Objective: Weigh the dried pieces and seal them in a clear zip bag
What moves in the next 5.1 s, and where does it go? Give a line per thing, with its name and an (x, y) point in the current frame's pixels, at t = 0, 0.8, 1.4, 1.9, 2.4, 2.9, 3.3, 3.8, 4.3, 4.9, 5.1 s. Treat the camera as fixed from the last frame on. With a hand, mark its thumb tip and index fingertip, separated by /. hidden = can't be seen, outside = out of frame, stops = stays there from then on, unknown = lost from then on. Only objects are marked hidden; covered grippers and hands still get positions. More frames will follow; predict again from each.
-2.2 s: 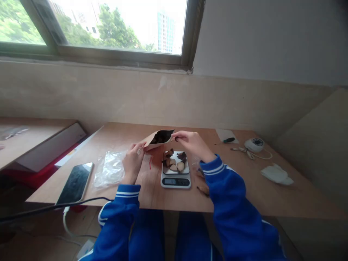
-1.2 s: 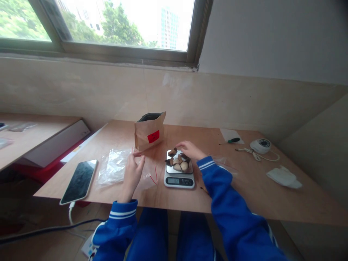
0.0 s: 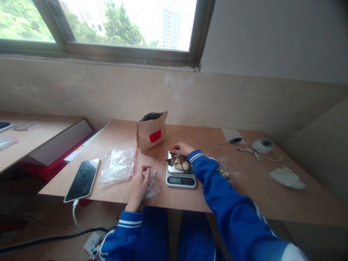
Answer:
clear zip bag with red seal: (151, 184) (153, 185) (153, 186) (158, 185) (155, 190) (157, 172) (153, 174) (157, 173) (163, 175) stops
handful of pale and brown dried pieces: (182, 164) (182, 164) (182, 164) (182, 164) (182, 164) (180, 162) (179, 162) (181, 163) (176, 161) (168, 168) (164, 177)
small curled dried peel piece: (175, 152) (205, 194) (210, 192) (213, 196) stops
left hand: (149, 170)/(150, 170) (150, 171)/(151, 172) (150, 172)/(151, 173) (148, 172)/(151, 168) (135, 174)/(134, 169) (145, 164)/(146, 159) (143, 166)/(144, 164) (149, 165)/(150, 163) (154, 165)/(155, 164) (156, 167)/(157, 168) (151, 167)/(152, 168)
right hand: (171, 152)/(170, 152) (205, 190)/(200, 188) (207, 193)/(206, 189) (181, 188)/(178, 181) (178, 186)/(172, 178) (178, 166)/(180, 155) (177, 168)/(179, 157) (179, 167)/(178, 158) (180, 161)/(171, 159) (157, 164)/(162, 165) (161, 159)/(162, 161)

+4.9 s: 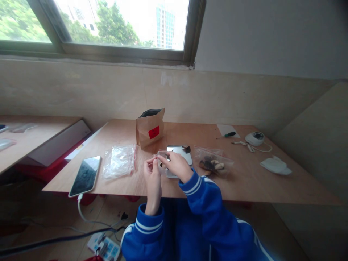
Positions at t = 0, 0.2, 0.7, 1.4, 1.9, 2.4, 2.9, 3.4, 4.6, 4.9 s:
clear zip bag with red seal: (164, 165) (162, 165) (160, 166) (160, 168) (161, 167) (168, 167) (175, 168) (175, 173) (181, 178) (182, 176)
handful of pale and brown dried pieces: (167, 160) (164, 167) (162, 167) (162, 168) (163, 167) (169, 170) (175, 173) (175, 178) (183, 183) (183, 181)
dark dried peel piece: (186, 149) (186, 149) (186, 149) (186, 150) (176, 146) hidden hidden hidden hidden hidden
left hand: (156, 159)/(156, 160) (151, 160)/(152, 161) (147, 163)/(147, 163) (146, 165)/(145, 165) (149, 165)/(147, 164) unknown
right hand: (157, 157)/(161, 158) (160, 151)/(161, 154) (170, 155)/(170, 150) (186, 152)/(184, 147) (180, 146)/(177, 145) (174, 170)/(176, 157) (194, 167)/(191, 165) (197, 167)/(194, 165) (206, 166)/(199, 163) (205, 166)/(201, 163)

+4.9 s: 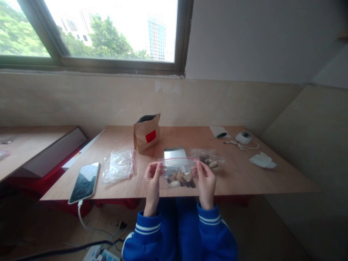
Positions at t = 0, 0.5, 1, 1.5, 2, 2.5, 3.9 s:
clear zip bag with red seal: (178, 174) (175, 171) (180, 166) (178, 168) (177, 165) (176, 164) (175, 171)
handful of pale and brown dried pieces: (180, 178) (177, 175) (180, 171) (178, 171) (177, 167) (176, 167) (175, 173)
left hand: (160, 164)/(161, 165) (154, 160)/(155, 163) (163, 160)/(166, 160) (161, 161)/(163, 161) (160, 158)/(162, 159) (164, 158)/(165, 159) (163, 165)/(163, 166)
right hand: (199, 163)/(196, 161) (196, 159)/(195, 159) (197, 161)/(196, 158) (197, 162)/(194, 161) (193, 157)/(193, 156) (189, 156)/(185, 156) (186, 162)/(184, 163)

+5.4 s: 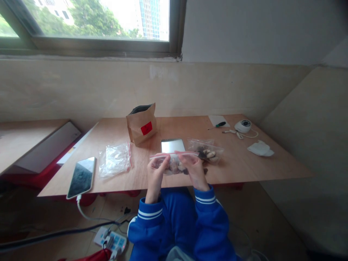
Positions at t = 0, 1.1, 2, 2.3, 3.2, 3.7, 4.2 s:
clear zip bag with red seal: (174, 163) (174, 163) (200, 139) stops
handful of pale and brown dried pieces: (175, 166) (175, 167) (199, 142) stops
small curled dried peel piece: (206, 171) (206, 171) (206, 171) (206, 171) (201, 164) (184, 154) (168, 144)
brown dried peel piece: hidden (201, 163) (201, 163) (201, 163) (201, 161) (185, 152) (170, 143)
left hand: (170, 156)/(169, 157) (170, 158)/(170, 158) (158, 159)/(161, 160) (152, 161)/(155, 162) (144, 162)/(146, 163) (133, 162)/(135, 163) (146, 138)/(129, 129)
right hand: (179, 156)/(177, 154) (174, 156)/(172, 158) (205, 132)/(213, 133) (203, 137)/(216, 133) (199, 170)/(195, 163) (202, 169)/(199, 166) (168, 149)/(165, 144)

